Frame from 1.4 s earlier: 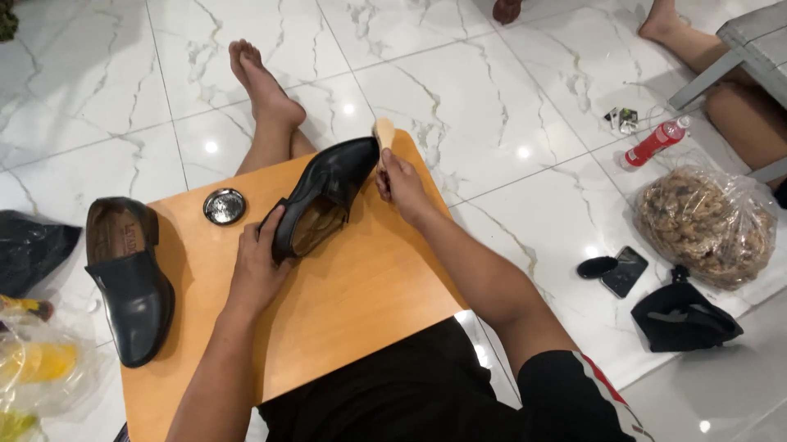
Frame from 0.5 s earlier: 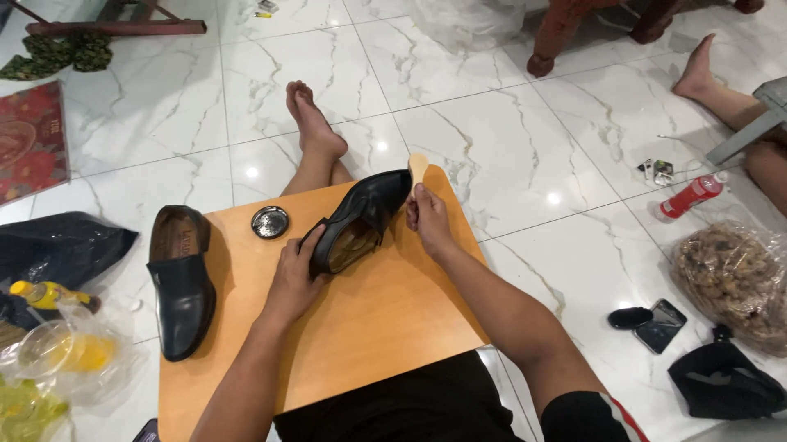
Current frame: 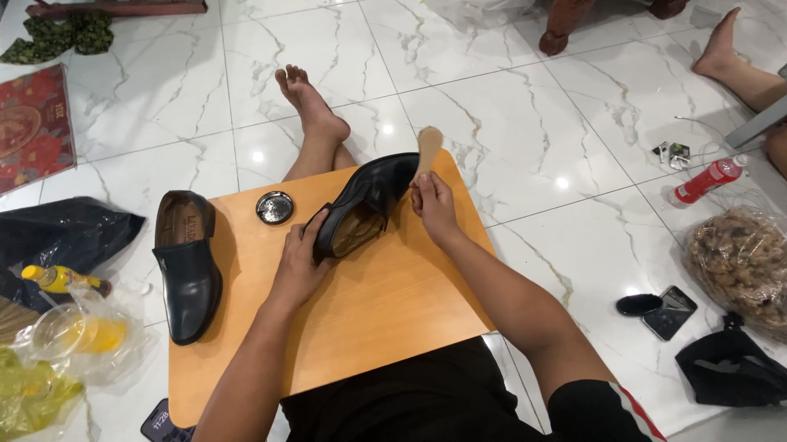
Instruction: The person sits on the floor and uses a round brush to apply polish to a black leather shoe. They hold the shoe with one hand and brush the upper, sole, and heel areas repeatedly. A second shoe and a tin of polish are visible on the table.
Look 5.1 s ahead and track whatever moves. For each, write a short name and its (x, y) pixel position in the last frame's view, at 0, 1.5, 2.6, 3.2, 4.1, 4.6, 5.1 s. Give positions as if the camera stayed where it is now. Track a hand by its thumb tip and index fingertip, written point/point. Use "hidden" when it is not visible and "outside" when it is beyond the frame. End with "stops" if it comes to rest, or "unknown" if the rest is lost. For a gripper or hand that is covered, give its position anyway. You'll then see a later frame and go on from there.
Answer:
round wooden shoe brush: (428, 150) (414, 151) (419, 159) (409, 146) (422, 150) (391, 169) (375, 186)
right hand: (424, 174)/(412, 188) (428, 167)/(418, 182) (415, 172)/(406, 188) (416, 170)/(405, 184) (408, 176)/(397, 183) (388, 185)/(395, 188) (383, 203)/(378, 174)

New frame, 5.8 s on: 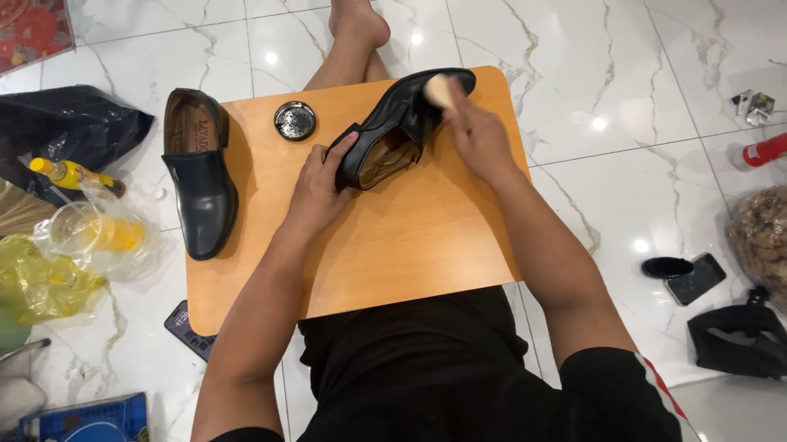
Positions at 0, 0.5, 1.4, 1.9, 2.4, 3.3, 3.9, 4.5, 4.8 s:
round wooden shoe brush: (440, 93) (420, 106) (353, 190) (409, 124) (418, 117) stops
left hand: (347, 189)/(355, 135) (347, 191)/(356, 142) (339, 192)/(344, 142) (354, 186)/(349, 143) (361, 190)/(346, 144) (373, 193)/(346, 143) (361, 180)/(354, 146) (355, 170)/(356, 148) (352, 172)/(357, 151)
right hand: (451, 114)/(451, 79) (432, 127)/(429, 93) (370, 201)/(359, 182) (418, 144)/(415, 113) (427, 138)/(429, 105) (426, 141)/(427, 109) (440, 145)/(435, 110) (439, 140)/(429, 105) (437, 139)/(427, 104)

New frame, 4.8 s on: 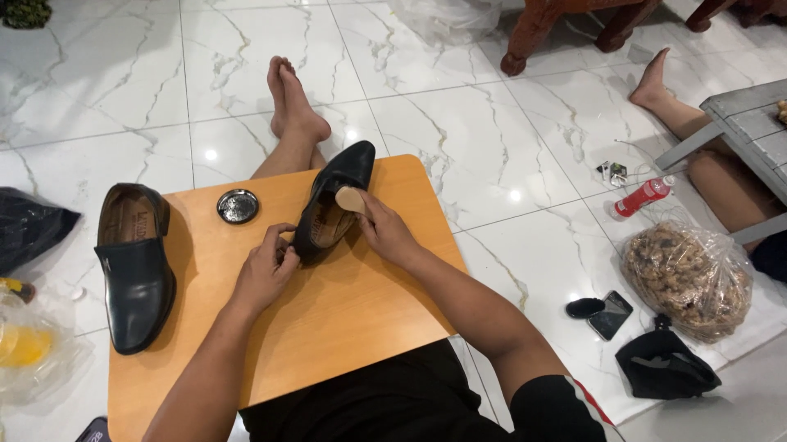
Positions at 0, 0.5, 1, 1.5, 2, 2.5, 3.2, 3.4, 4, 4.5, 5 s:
black leather shoe: (333, 200) (331, 207) (330, 205) (316, 199) (306, 206) (307, 206) (307, 207) (306, 204) (326, 207) (317, 204) (309, 211)
round wooden shoe brush: (350, 200) (358, 197) (356, 198) (348, 198) (355, 202) (360, 200) (367, 204) (365, 203) (369, 190) (395, 170) (354, 281)
left hand: (289, 251)/(292, 232) (306, 271)/(308, 251) (315, 264)/(311, 227) (310, 261)/(312, 225) (308, 260)/(308, 229) (330, 261)/(322, 234) (331, 261)/(320, 235) (336, 265)/(327, 238) (344, 267)/(320, 250) (337, 257)/(325, 247) (336, 254)/(331, 247)
right hand: (364, 217)/(353, 189) (363, 215)/(357, 191) (362, 214)/(353, 193) (352, 216)/(348, 197) (356, 212)/(352, 205) (352, 212)/(356, 191) (366, 206)/(359, 186) (367, 204)/(357, 187) (369, 205)/(370, 193) (390, 196)/(412, 156) (368, 285)/(349, 271)

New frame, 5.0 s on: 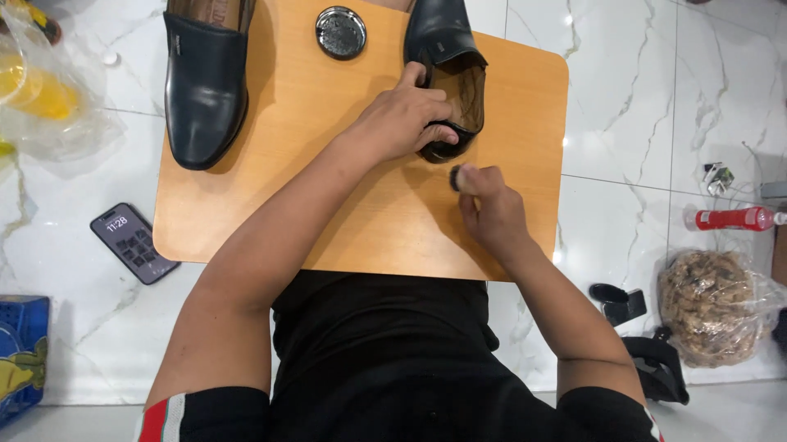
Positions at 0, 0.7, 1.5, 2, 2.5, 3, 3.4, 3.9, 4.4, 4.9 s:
black leather shoe: (446, 68) (450, 68) (436, 75) (440, 77) (441, 80) (461, 64) (458, 64) (457, 67) (459, 59) (462, 69)
round wooden shoe brush: (460, 179) (488, 172) (482, 173) (508, 158) (504, 160) (524, 87) (516, 73) (460, 97) (426, 95) (463, 88)
left hand: (452, 137)/(448, 126) (458, 136)/(450, 127) (478, 138)/(457, 137) (478, 141)/(457, 136) (474, 142)/(454, 137) (456, 163)/(433, 115) (419, 141)/(414, 64) (426, 96)/(402, 67) (411, 74)/(382, 81) (420, 65)/(400, 83)
right hand: (468, 190)/(467, 167) (494, 184)/(494, 157) (476, 188)/(484, 188) (504, 177)/(509, 176) (507, 177)/(510, 175) (515, 97)/(537, 83) (511, 86)/(532, 62) (463, 120)/(475, 81) (426, 119)/(434, 82) (463, 115)/(469, 80)

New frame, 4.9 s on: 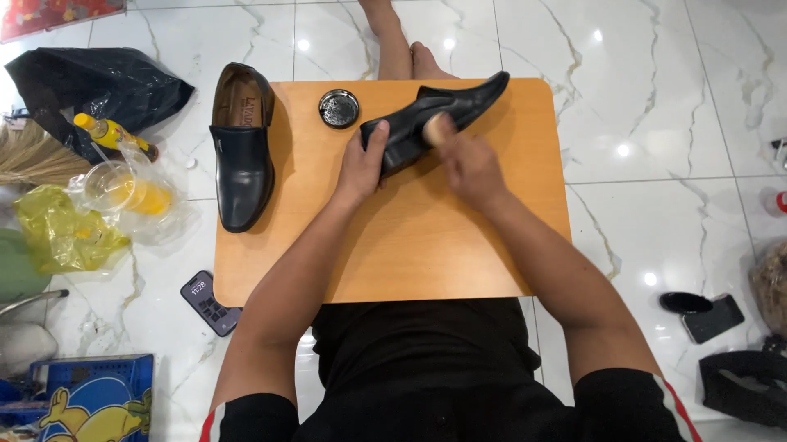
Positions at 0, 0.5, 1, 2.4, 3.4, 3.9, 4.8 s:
black leather shoe: (430, 117) (436, 130) (441, 119) (454, 128) (452, 122) (451, 126) (446, 124)
round wooden shoe brush: (437, 130) (448, 116) (420, 150) (494, 154) (499, 131) (478, 131) (421, 166)
left hand: (390, 124)/(388, 140) (401, 142)/(374, 112) (416, 172)/(398, 122) (431, 176)/(421, 134) (429, 176)/(421, 135) (435, 176)/(414, 130) (415, 184)/(407, 131)
right hand: (444, 151)/(439, 123) (453, 135)/(454, 102) (429, 168)/(423, 137) (473, 152)/(473, 160) (485, 128)/(486, 152) (466, 144)/(480, 126) (426, 180)/(429, 149)

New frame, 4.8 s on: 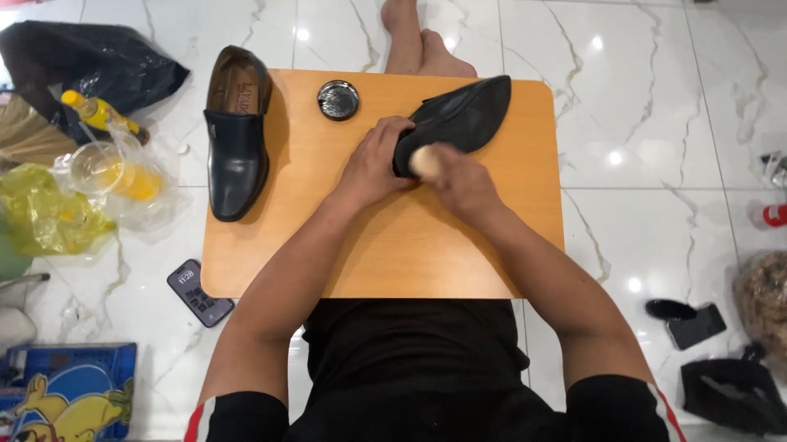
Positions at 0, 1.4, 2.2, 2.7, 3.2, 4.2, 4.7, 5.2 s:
round wooden shoe brush: (424, 162) (430, 155) (425, 160) (501, 90) (494, 91) (431, 195) (466, 98) (422, 129)
left hand: (418, 180)/(412, 125) (415, 176)/(413, 124) (413, 180)/(411, 125) (407, 130)/(424, 116) (402, 135)/(419, 121) (423, 182)/(417, 116) (416, 179)/(412, 109) (418, 167)/(401, 102)
right hand: (429, 177)/(433, 146) (430, 171)/(442, 141) (422, 174)/(436, 146) (508, 103)/(508, 105) (494, 109)/(486, 120) (437, 201)/(422, 175) (478, 126)/(471, 132) (435, 152)/(426, 124)

